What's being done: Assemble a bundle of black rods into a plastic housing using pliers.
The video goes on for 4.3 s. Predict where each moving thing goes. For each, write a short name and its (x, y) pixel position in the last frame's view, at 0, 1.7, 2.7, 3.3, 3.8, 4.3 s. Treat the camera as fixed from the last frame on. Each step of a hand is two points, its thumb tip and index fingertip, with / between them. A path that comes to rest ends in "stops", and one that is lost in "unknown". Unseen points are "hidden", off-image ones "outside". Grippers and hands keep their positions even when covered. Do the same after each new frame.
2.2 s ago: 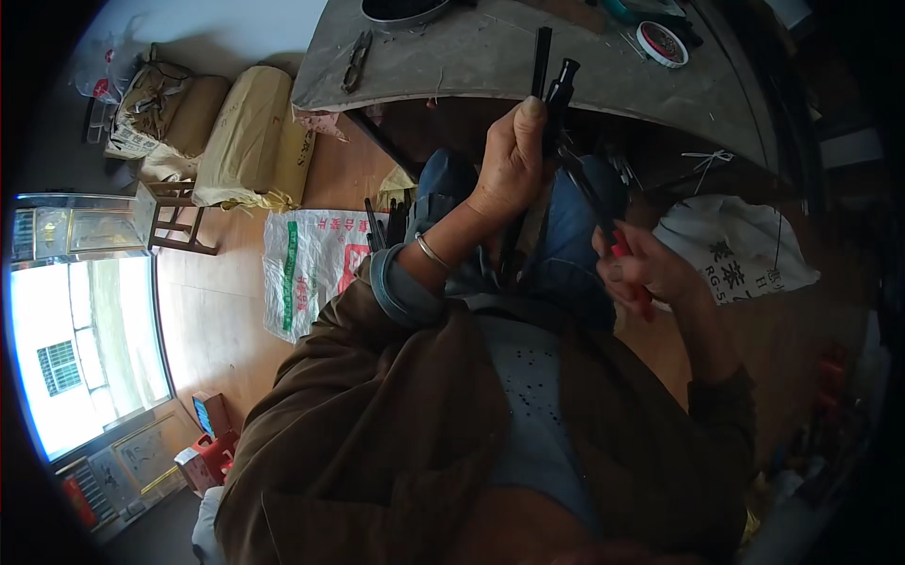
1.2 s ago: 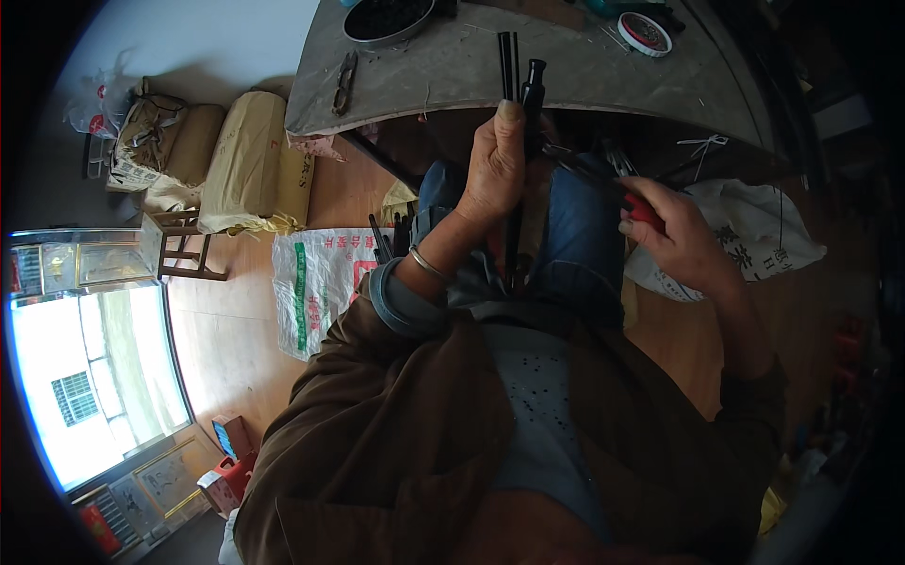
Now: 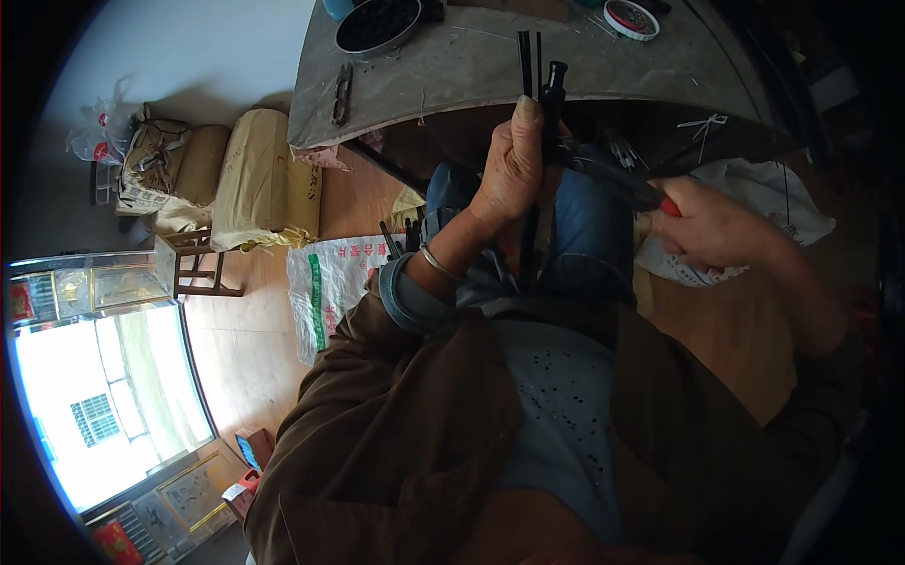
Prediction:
bundle of black rods: (537, 158) (520, 157) (515, 163) (529, 163) (530, 170) (531, 170)
red-handled pliers: (625, 184) (615, 191) (604, 186) (615, 219) (617, 229) (629, 209)
left hand: (519, 96)/(564, 144) (554, 105)/(555, 114) (507, 102)/(535, 131) (530, 101)/(553, 135) (538, 125)/(554, 145) (545, 123)/(561, 145)
right hand: (643, 225)/(661, 227) (626, 205)/(639, 186) (617, 225)/(618, 205) (651, 229)/(636, 240) (654, 243)/(638, 259) (639, 237)/(627, 220)

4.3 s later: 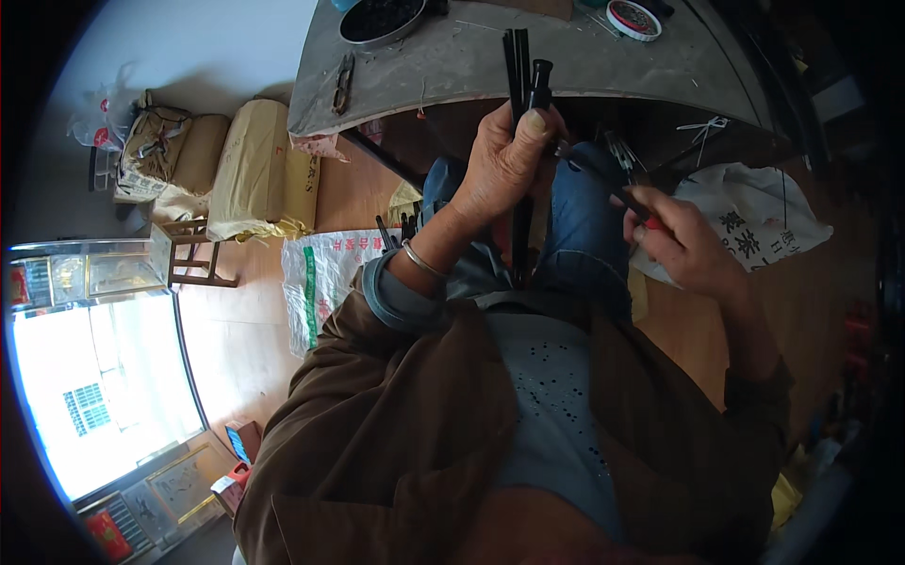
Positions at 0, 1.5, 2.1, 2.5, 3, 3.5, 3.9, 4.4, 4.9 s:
bundle of black rods: (529, 158) (522, 155) (503, 128) (502, 120) (504, 123) (504, 131) (522, 132) (503, 142) (505, 141)
red-handled pliers: (626, 202) (587, 219) (636, 76) (648, 22) (660, 16) (663, 5) (599, 85) (573, 93) (568, 92)
left hand: (544, 110)/(559, 135) (518, 82)/(566, 135) (490, 57)/(523, 92) (491, 63)/(518, 95) (488, 57)/(529, 98) (490, 61)/(538, 96) (517, 86)/(544, 98) (491, 90)/(518, 100) (495, 89)/(524, 100)
right hand: (636, 230)/(624, 213) (592, 215)/(577, 259) (633, 84)/(636, 69) (627, 16)/(635, 14) (640, 7)/(651, 4) outside/(646, 10) (575, 72)/(558, 96) (535, 88)/(530, 118) (530, 88)/(526, 114)

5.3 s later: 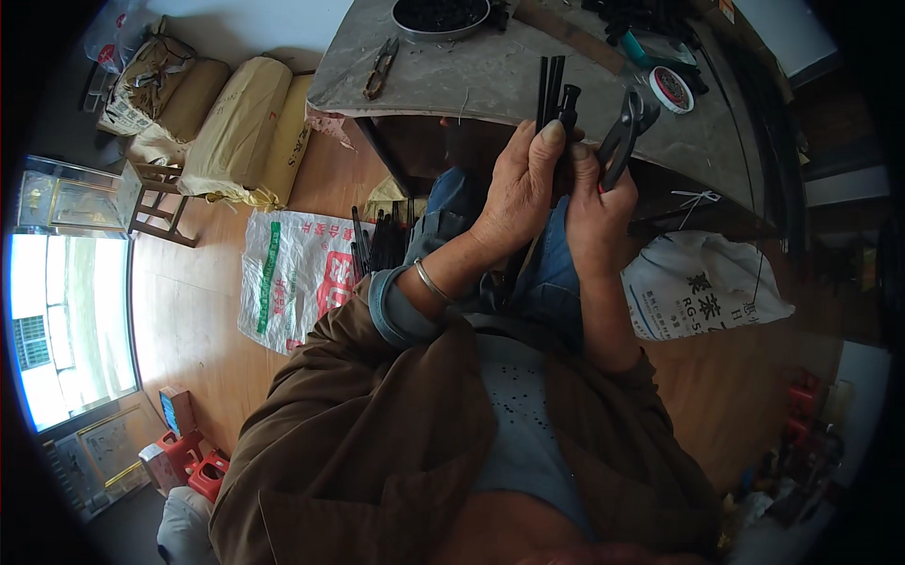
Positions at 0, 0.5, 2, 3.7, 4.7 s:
bundle of black rods: (549, 177) (538, 187) (541, 185) (657, 246) (548, 215)
red-handled pliers: (614, 158) (601, 255) (636, 248) (614, 110) (614, 110)
left hand: (555, 126)/(573, 143) (540, 106)/(567, 162) (548, 112)/(567, 161) (517, 186)/(541, 212) (582, 141)/(573, 161)
right hand: (581, 141)/(569, 145) (590, 255)/(575, 253) (602, 245)/(600, 251) (691, 243)/(676, 241) (570, 176)/(573, 183)

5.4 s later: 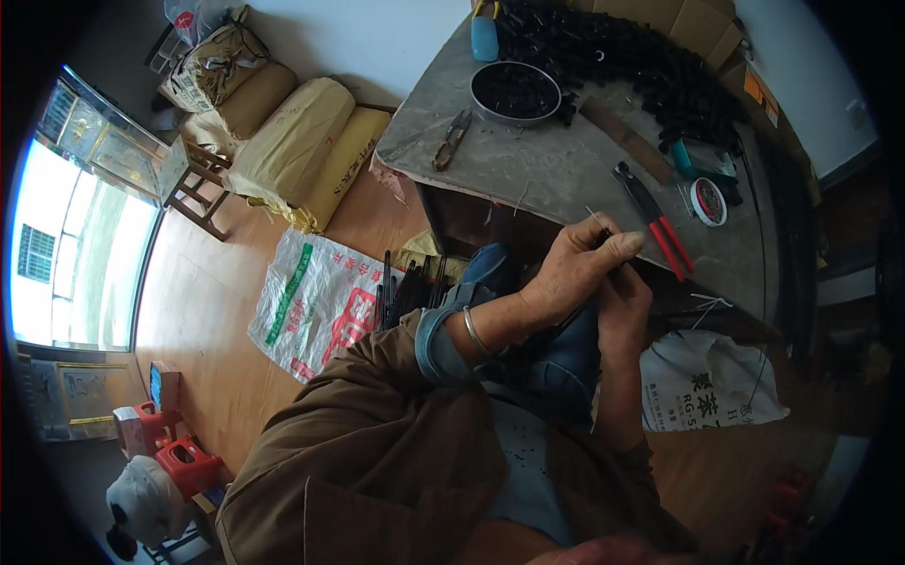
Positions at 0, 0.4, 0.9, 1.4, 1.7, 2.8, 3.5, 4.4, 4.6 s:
bundle of black rods: (573, 304) (567, 279) (580, 273) (583, 294) (587, 297) (575, 308) (584, 307) (585, 334) (584, 341)
small black plastic housing: hidden hidden hidden (629, 162) (632, 224) (614, 238) (623, 236) (616, 287) (619, 297)
left hand: (630, 228)/(620, 255) (525, 109)/(519, 99) (519, 106)/(511, 92) (621, 161)/(624, 158) (636, 212)/(642, 211) (610, 219)/(618, 223) (619, 249)/(628, 229) (609, 291)/(629, 271) (604, 316)/(625, 293)
right hand: (593, 265)/(595, 259) (587, 256)/(588, 254) (602, 241)/(596, 239) (609, 256)/(603, 251) (597, 265)/(595, 260) (580, 273)/(580, 269) (608, 266)/(598, 269) (593, 299)/(588, 304) (585, 305)/(584, 305)

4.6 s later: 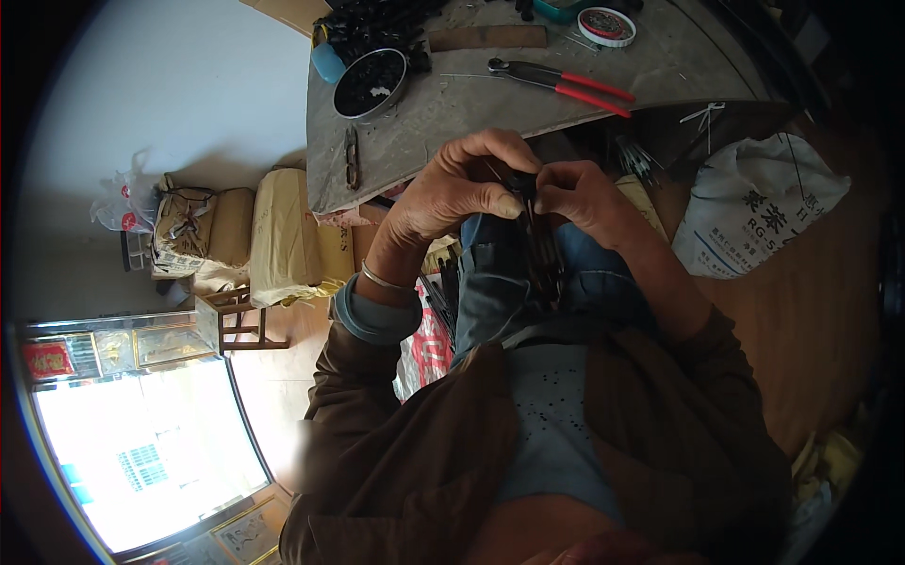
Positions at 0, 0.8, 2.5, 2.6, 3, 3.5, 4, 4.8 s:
bundle of black rods: (539, 243) (535, 216) (513, 221) (513, 220) (520, 215) (531, 211) (496, 224) (484, 224)
red-handled pliers: (560, 82) (560, 82) (560, 82) (560, 82) (560, 82) (560, 82) (555, 80) (573, 161)
small black plastic housing: (519, 184) (523, 126) hidden hidden hidden hidden hidden hidden
left hand: (512, 212)/(530, 174) (525, 138)/(515, 132) (478, 140)/(521, 141) (473, 141)/(516, 134) (471, 142)/(513, 146) (502, 140)/(517, 148) (430, 157)/(510, 176) (420, 142)/(488, 153)
right hand: (527, 208)/(534, 208) (529, 163)/(538, 178) (524, 161)/(531, 145) (521, 155)/(527, 139) (532, 156)/(531, 178) (534, 153)/(537, 148) (563, 83)/(577, 75) (614, 159)/(606, 139)

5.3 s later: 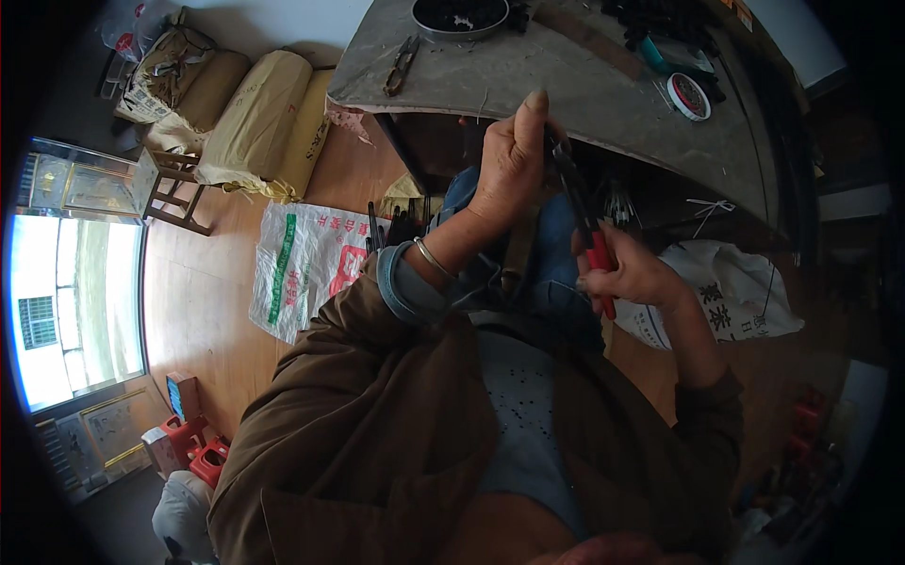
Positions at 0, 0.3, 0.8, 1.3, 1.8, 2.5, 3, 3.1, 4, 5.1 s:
red-handled pliers: (587, 226) (590, 232) (605, 245) (609, 244) (594, 240) (584, 251) (621, 202) (676, 158) (703, 75) (593, 119)
left hand: (531, 89)/(565, 151) (539, 93)/(569, 157) (538, 109)/(562, 164) (547, 114)/(563, 171) (541, 111)/(565, 168) (545, 113)/(565, 173) (524, 109)/(548, 163) (531, 113)/(552, 169) (537, 109)/(561, 168) (542, 150)/(554, 121)
right hand: (582, 267)/(587, 239) (592, 261)/(593, 260) (619, 271)/(594, 278) (639, 274)/(619, 279) (592, 245)/(577, 260) (579, 243)/(577, 285) (622, 209)/(626, 189) (668, 167)/(677, 157) (695, 82)/(702, 85) (558, 111)/(561, 128)

